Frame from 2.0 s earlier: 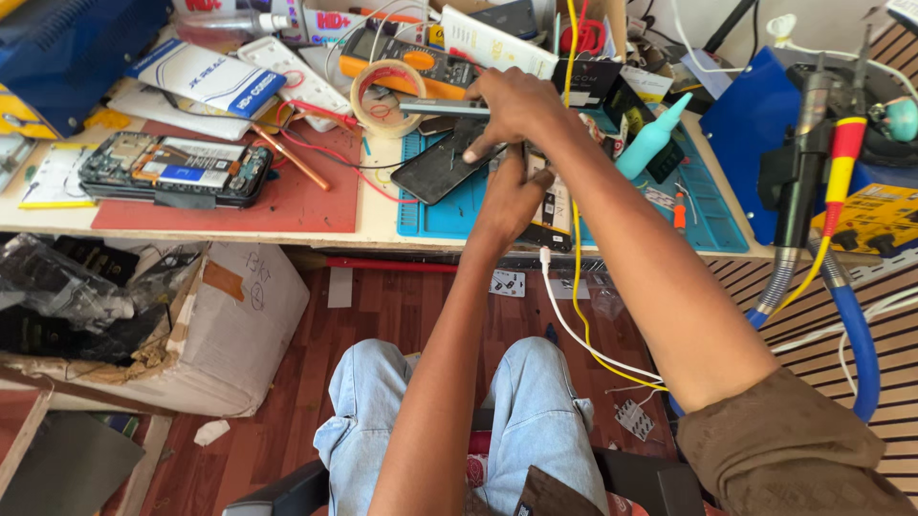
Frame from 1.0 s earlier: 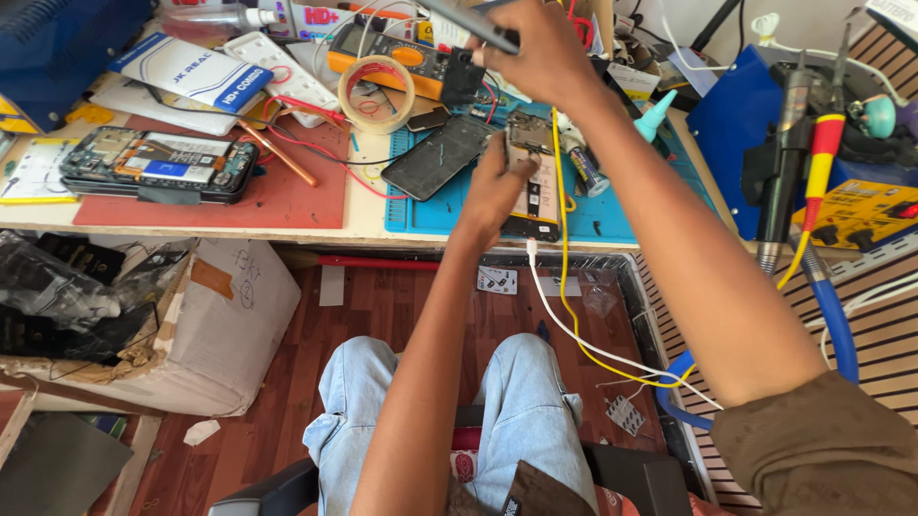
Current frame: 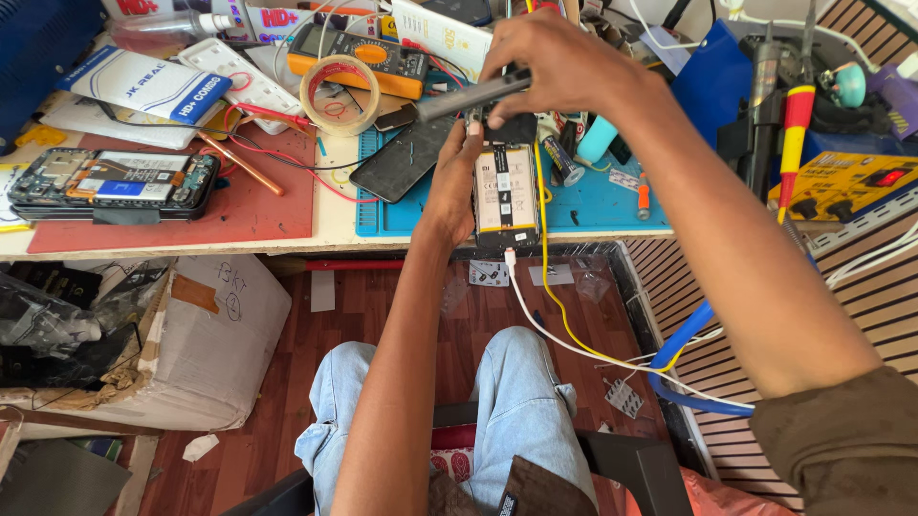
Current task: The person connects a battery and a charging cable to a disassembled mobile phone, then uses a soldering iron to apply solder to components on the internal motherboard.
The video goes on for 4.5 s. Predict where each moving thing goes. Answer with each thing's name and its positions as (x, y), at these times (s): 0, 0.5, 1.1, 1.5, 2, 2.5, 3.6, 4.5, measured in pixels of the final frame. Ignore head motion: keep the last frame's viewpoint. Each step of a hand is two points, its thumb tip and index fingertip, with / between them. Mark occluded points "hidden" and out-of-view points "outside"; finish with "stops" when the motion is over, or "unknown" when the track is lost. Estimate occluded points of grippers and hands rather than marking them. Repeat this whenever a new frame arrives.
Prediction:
grey precision screwdriver: (476, 96) (509, 118) (521, 121) (530, 118) (526, 130) (520, 117) (543, 88) (557, 87)
black motherboard cover: (511, 126) (492, 112) (491, 110) (493, 106) (494, 116) (492, 132) stops
left hand: (477, 127)/(490, 116) (467, 130)/(465, 113) (453, 116)/(483, 113) (446, 112)/(492, 115) (453, 111)/(489, 114) (459, 115)/(485, 121) (455, 119)/(486, 126) (458, 119)/(479, 130)
right hand: (499, 127)/(489, 84) (533, 143)/(513, 103) (528, 140)/(515, 110) (534, 136)/(522, 102) (536, 146)/(519, 115) (519, 143)/(514, 106) (521, 116)/(516, 114) (529, 127)/(525, 109)

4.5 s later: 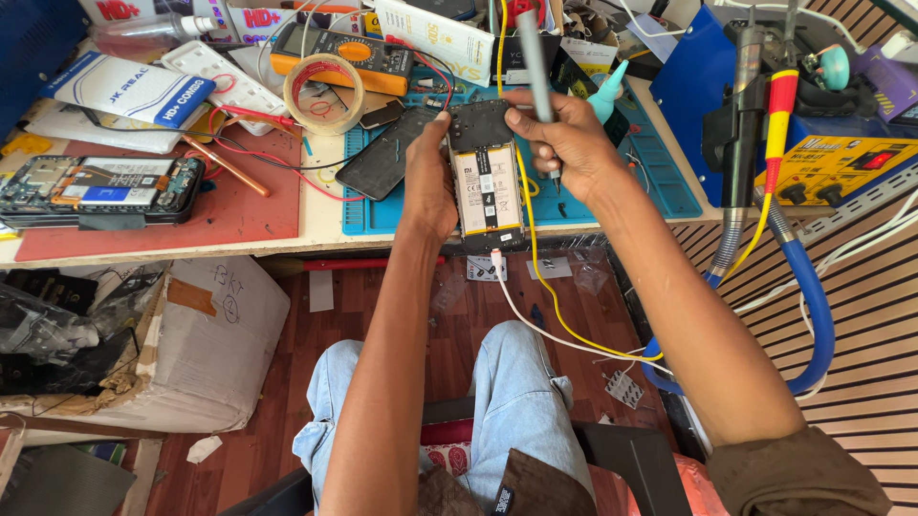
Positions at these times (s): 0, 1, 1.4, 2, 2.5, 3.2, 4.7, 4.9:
grey precision screwdriver: (538, 79) (525, 88) (505, 101) (525, 70) (508, 102) (499, 137) (499, 124) (509, 103)
black motherboard cover: (479, 125) (480, 125) (481, 116) (500, 74) (530, 124) (483, 118) (478, 137) (480, 133)
left hand: (441, 116)/(463, 126) (443, 116)/(469, 125) (439, 108)/(475, 118) (461, 123)/(478, 127) (463, 125)/(478, 125) (446, 125)/(468, 125) (447, 118)/(472, 128) (450, 117)/(473, 133)
right hand: (511, 121)/(508, 103) (487, 151)/(503, 97) (494, 145)/(505, 97) (515, 92)/(519, 76) (521, 106)/(531, 99) (497, 156)/(503, 127) (492, 156)/(493, 103) (497, 141)/(501, 110)

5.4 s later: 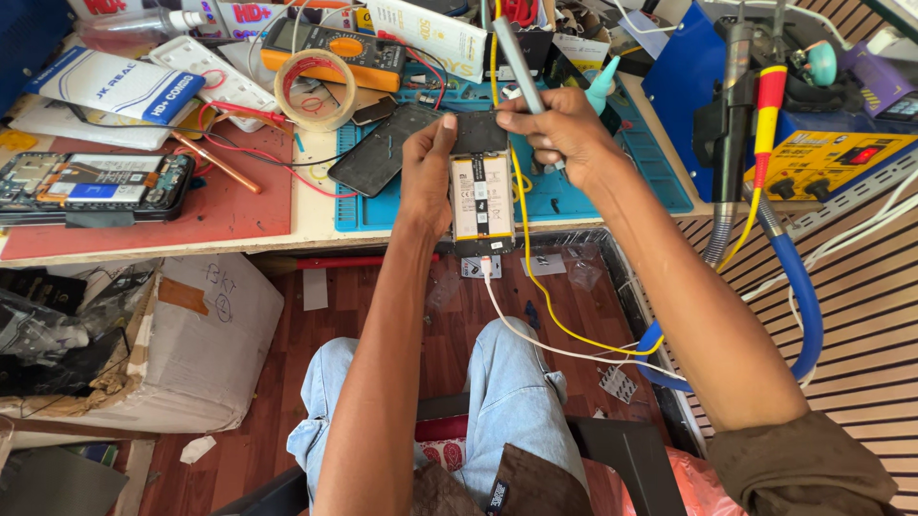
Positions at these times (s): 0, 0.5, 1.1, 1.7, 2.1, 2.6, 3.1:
opened phone with exposed battery: (480, 183) (482, 182) (493, 209) (487, 223) (494, 221) (494, 218) (494, 199)
grey precision screwdriver: (526, 82) (524, 83) (372, 104) (357, 113) (365, 116) (367, 114) (374, 86)
left hand: (449, 115)/(476, 124) (484, 134)/(481, 132) (489, 149)/(471, 134) (495, 149)/(478, 130) (495, 153)/(473, 139) (494, 149)/(477, 144) (494, 145)/(473, 134)
right hand: (502, 122)/(504, 116) (503, 125)/(507, 123) (389, 128)/(398, 98) (378, 141)/(383, 106) (388, 141)/(391, 110) (391, 142)/(401, 97) (397, 107)/(414, 88)

